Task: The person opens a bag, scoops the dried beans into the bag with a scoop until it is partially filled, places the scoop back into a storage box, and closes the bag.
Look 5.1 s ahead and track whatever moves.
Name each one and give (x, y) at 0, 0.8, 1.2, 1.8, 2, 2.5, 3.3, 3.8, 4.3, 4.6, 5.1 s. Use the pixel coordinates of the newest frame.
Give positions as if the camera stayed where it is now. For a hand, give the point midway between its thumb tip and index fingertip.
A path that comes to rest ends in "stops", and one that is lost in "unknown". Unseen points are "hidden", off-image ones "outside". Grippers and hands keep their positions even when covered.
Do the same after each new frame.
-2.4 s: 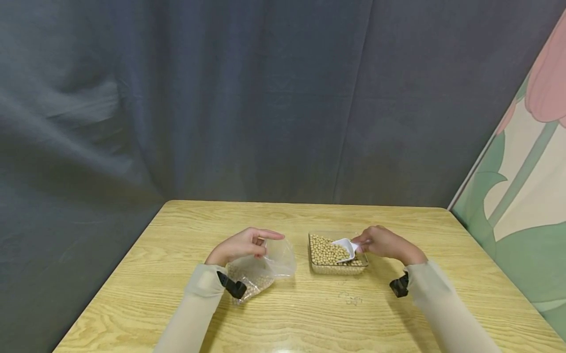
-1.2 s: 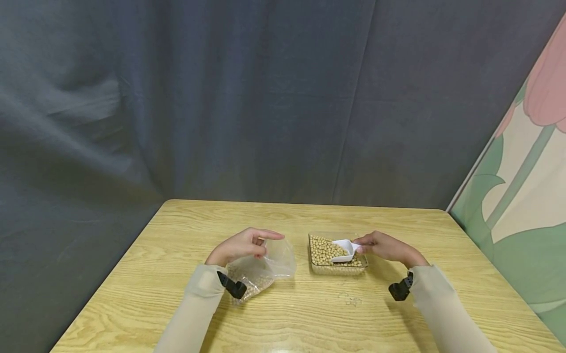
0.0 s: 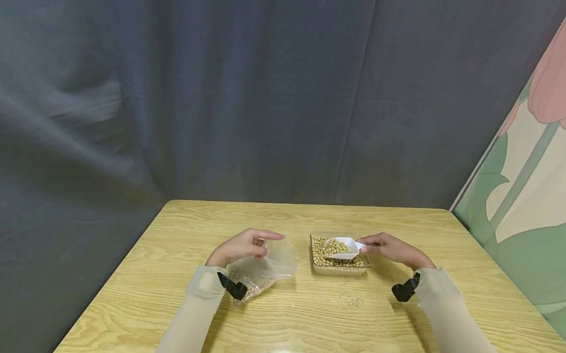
white plastic scoop: (343, 248) (344, 245) (343, 245) (345, 236) (341, 234) (331, 233) (306, 239) (301, 240) stops
right hand: (364, 247) (368, 247) (368, 247) (368, 238) (366, 236) (352, 233) (328, 236) (322, 237) stops

